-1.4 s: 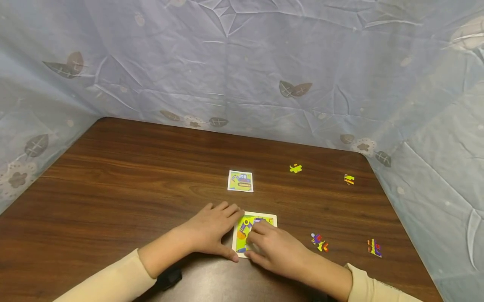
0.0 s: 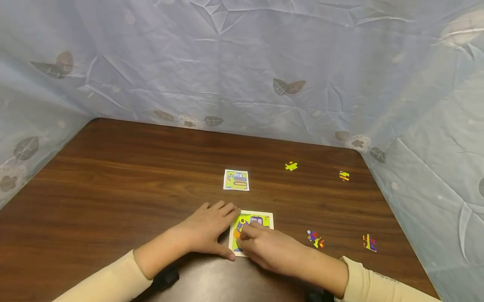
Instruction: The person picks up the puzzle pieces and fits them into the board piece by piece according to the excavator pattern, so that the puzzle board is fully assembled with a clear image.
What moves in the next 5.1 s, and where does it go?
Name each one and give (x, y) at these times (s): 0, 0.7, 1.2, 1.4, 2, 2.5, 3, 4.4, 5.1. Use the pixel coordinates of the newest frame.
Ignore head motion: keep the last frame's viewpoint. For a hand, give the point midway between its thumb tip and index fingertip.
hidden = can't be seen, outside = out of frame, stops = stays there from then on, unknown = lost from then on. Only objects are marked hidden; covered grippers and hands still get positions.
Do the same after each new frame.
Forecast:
mostly lime-green puzzle piece: (291, 167) (291, 167) (291, 167) (291, 167) (291, 167) (292, 167) (291, 168) (294, 155) (284, 178)
right hand: (243, 251) (249, 241) (289, 189) (296, 181) (297, 171) (291, 165) (292, 168) (299, 159) (288, 181)

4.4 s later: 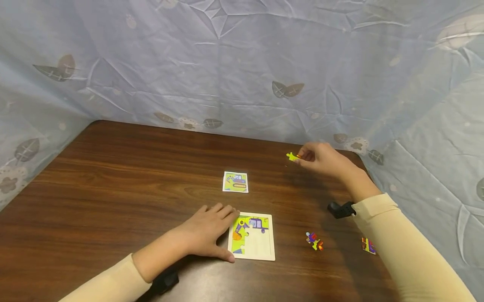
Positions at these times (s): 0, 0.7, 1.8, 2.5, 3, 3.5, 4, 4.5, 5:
mostly lime-green puzzle piece: (293, 157) (283, 180) (256, 242) (250, 248) (247, 248) (246, 249) (247, 250) (252, 248) (252, 248)
right hand: (298, 161) (287, 183) (261, 243) (256, 250) (249, 251) (251, 255) (252, 252) (304, 238) (311, 240)

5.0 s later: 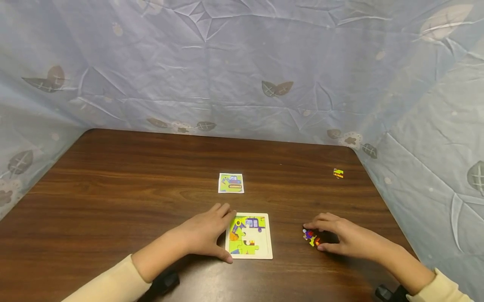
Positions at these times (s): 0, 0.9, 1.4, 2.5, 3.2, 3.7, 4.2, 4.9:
purple, red and green puzzle piece: (312, 238) (311, 239) (311, 238) (311, 238) (309, 215) (290, 214) (266, 220) (250, 233)
right hand: (307, 237) (308, 238) (308, 240) (308, 240) (307, 218) (289, 215) (266, 221) (248, 234)

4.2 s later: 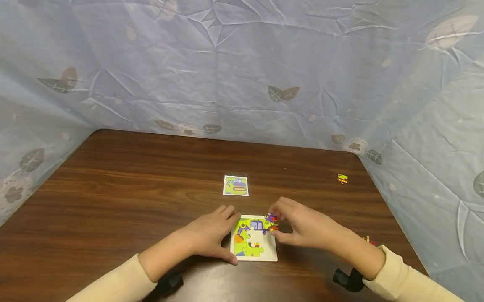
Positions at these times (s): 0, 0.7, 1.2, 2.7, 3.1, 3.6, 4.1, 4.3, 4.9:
purple, red and green puzzle piece: (271, 222) (255, 235) stops
right hand: (270, 224) (253, 237) (252, 238) (256, 234) (300, 209) (344, 183) (342, 178) (343, 180) (342, 184)

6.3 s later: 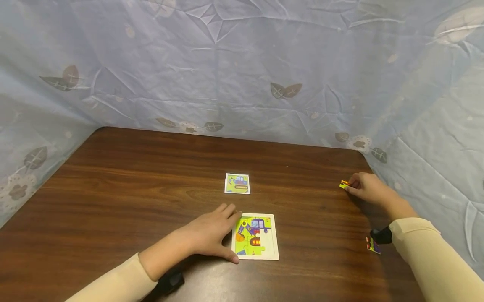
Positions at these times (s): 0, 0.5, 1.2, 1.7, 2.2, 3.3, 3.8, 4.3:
green puzzle piece with red and yellow track: (344, 185) (347, 180) (339, 179) (312, 194) (287, 218) (267, 247) stops
right hand: (345, 187) (349, 184) (341, 184) (315, 200) (290, 220) (270, 251) stops

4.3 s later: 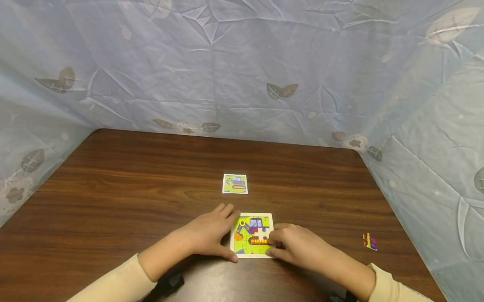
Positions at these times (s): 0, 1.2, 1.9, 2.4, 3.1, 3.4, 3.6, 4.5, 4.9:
purple puzzle piece with yellow-black stripe: (370, 242) (370, 242) (370, 241) (367, 237) (369, 237) (370, 237) (372, 237) (358, 213) (328, 215)
right hand: (269, 252) (303, 241) (369, 245) (369, 241) (372, 242) (372, 243) (376, 243) (364, 218) (333, 220)

